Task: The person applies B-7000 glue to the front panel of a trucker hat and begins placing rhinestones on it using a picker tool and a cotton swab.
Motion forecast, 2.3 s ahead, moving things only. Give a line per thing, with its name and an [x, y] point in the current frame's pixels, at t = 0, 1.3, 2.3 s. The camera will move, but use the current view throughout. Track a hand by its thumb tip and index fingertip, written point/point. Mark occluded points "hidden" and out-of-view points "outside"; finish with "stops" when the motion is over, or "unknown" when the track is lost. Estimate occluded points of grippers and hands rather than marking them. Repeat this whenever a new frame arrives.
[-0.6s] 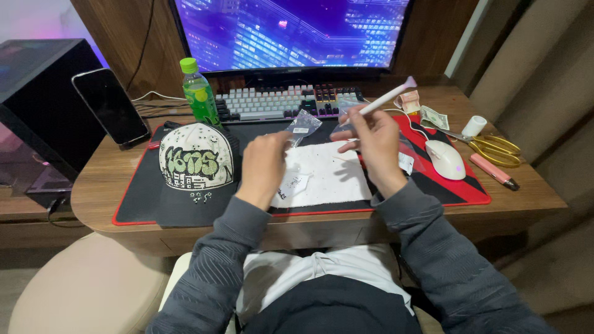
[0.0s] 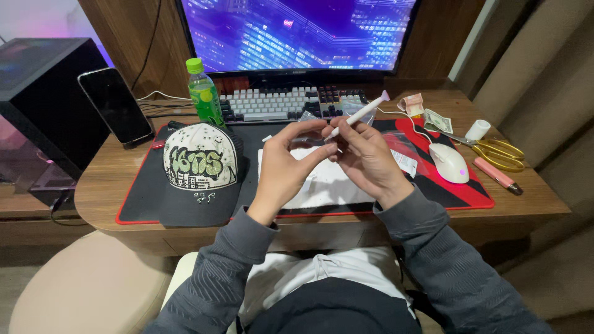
white picker pen with purple end: [355, 117] [356, 120] [287, 151]
left hand: [338, 148]/[326, 122] [285, 154]/[288, 140] [290, 136]/[295, 130]
right hand: [340, 122]/[331, 122] [326, 132]/[326, 129] [325, 156]/[316, 122]

